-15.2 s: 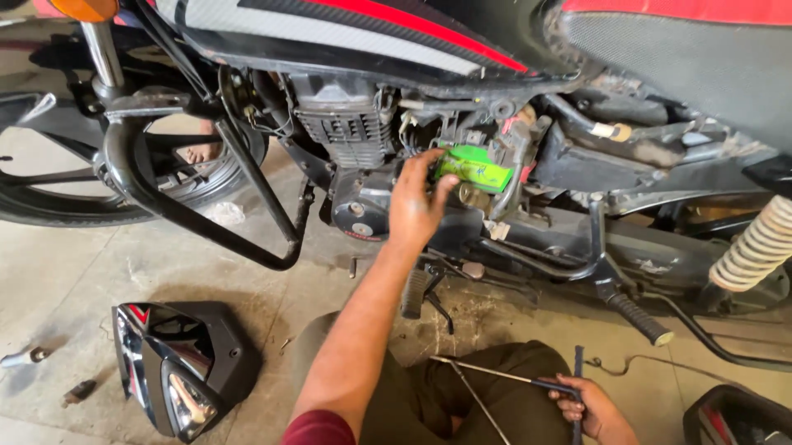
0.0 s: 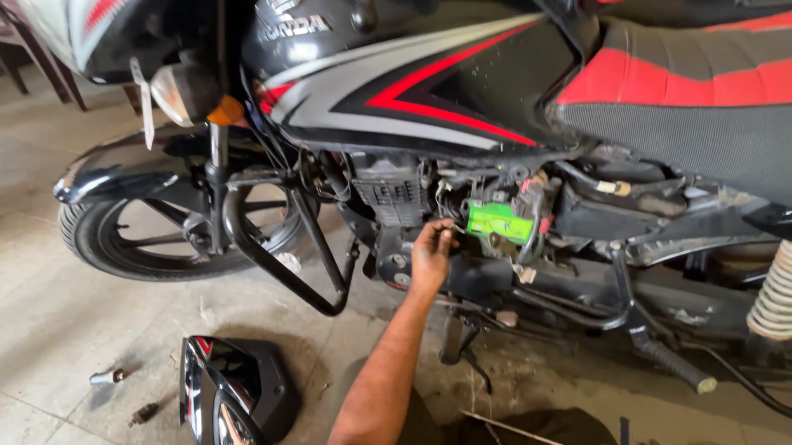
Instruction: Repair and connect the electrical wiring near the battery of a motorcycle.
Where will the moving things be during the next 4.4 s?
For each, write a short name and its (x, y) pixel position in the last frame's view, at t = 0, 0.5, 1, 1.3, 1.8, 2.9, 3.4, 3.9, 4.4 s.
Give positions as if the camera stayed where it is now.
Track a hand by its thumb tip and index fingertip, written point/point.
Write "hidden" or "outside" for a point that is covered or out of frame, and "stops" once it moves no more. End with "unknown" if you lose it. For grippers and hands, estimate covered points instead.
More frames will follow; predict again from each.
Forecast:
blue T-handle socket wrench: hidden (561, 407) (579, 391) (579, 391) (579, 391) (548, 393) (569, 419) (629, 438) (602, 419)
left hand: (450, 231)/(453, 224) (326, 303)/(320, 299) (262, 264)/(279, 269) (308, 240)/(310, 254) (291, 246)/(296, 258) (287, 284)/(286, 294) (428, 364)/(410, 335) (549, 350)/(548, 340) (546, 306)/(537, 277)

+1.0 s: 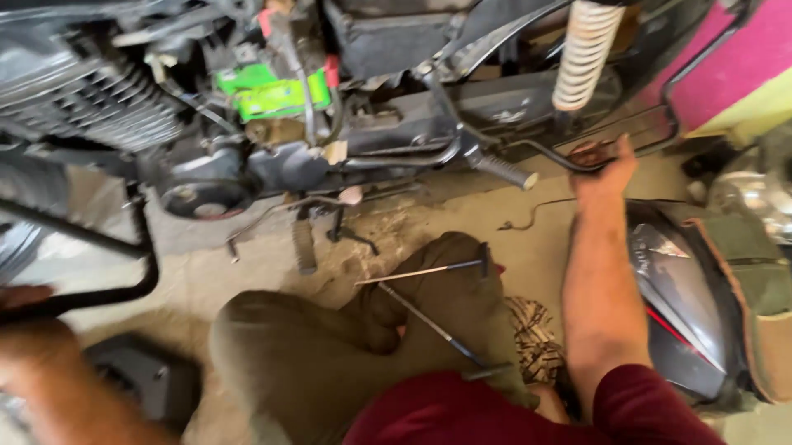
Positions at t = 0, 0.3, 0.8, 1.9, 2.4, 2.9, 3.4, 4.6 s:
blue T-handle socket wrench: (439, 268) (439, 268) (439, 268) (409, 277) (427, 313) (457, 433) (434, 381) outside
left hand: outside/(25, 294) (38, 235)/(62, 250) (11, 260)/(38, 270) (28, 324)/(42, 333) (280, 312)/(242, 295) (396, 231)/(397, 214) (373, 187)/(355, 151) outside/(461, 366)
right hand: (643, 136)/(610, 140) (635, 102)/(617, 114) (623, 139)/(612, 151) (455, 287)/(454, 250) (500, 254)/(489, 264) (577, 369)/(575, 311) (445, 368)/(431, 299) (412, 378)/(396, 338)

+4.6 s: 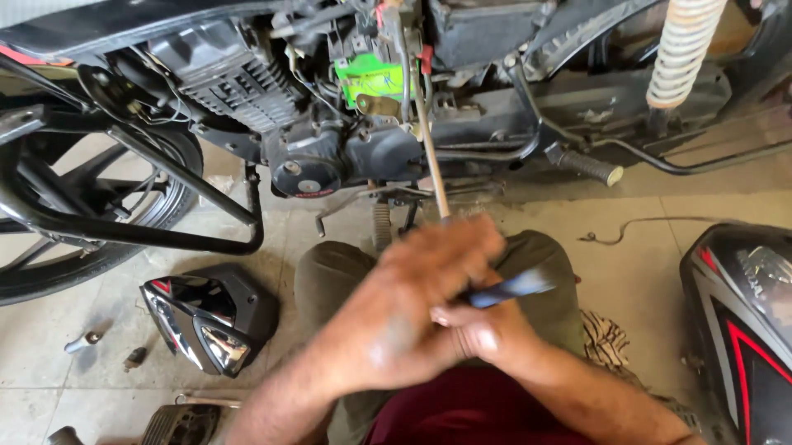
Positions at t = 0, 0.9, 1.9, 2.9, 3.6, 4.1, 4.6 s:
blue T-handle socket wrench: (442, 204) (425, 208) (435, 192) (442, 192) (434, 200) (426, 204) (439, 226)
left hand: (495, 348)/(491, 237) (338, 309)/(368, 314) (364, 193)/(363, 178) (391, 79)/(356, 26) (378, 82)/(353, 23) (368, 86)/(345, 35) (366, 117)/(320, 77)
right hand: (451, 297)/(441, 266) (448, 321)/(415, 271) (453, 226)/(407, 222) (460, 236)/(431, 222) (450, 241)/(422, 222) (434, 249)/(408, 226) (457, 291)/(433, 266)

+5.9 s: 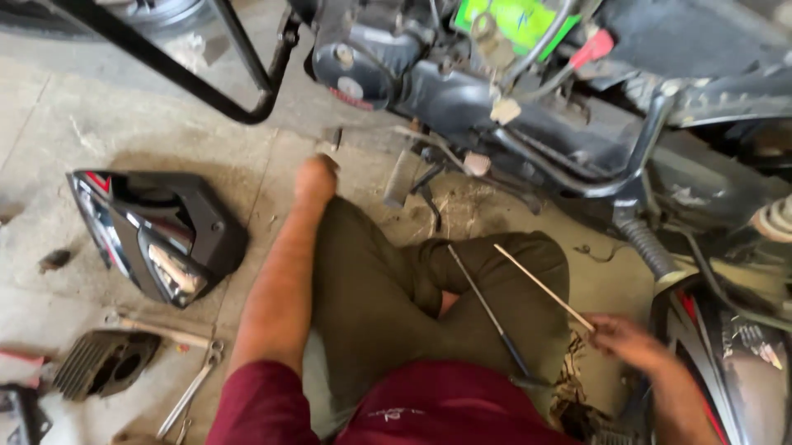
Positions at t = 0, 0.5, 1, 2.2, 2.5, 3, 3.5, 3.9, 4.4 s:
green motorcycle battery: (514, 17) (514, 17) (514, 17) (490, 8) (490, 10) (476, 25) (471, 37) (463, 46) (488, 29)
battery cable with red terminal cap: (593, 48) (593, 48) (593, 48) (553, 134) (542, 77) (545, 80) (540, 85) (531, 91) (555, 89)
left hand: (328, 166)/(333, 163) (369, 182)/(369, 183) (351, 174)/(340, 170) (544, 38)/outside (542, 39)/outside (484, 42)/outside (469, 68)/(431, 13) (466, 75)/(426, 27) (463, 69)/(437, 16)

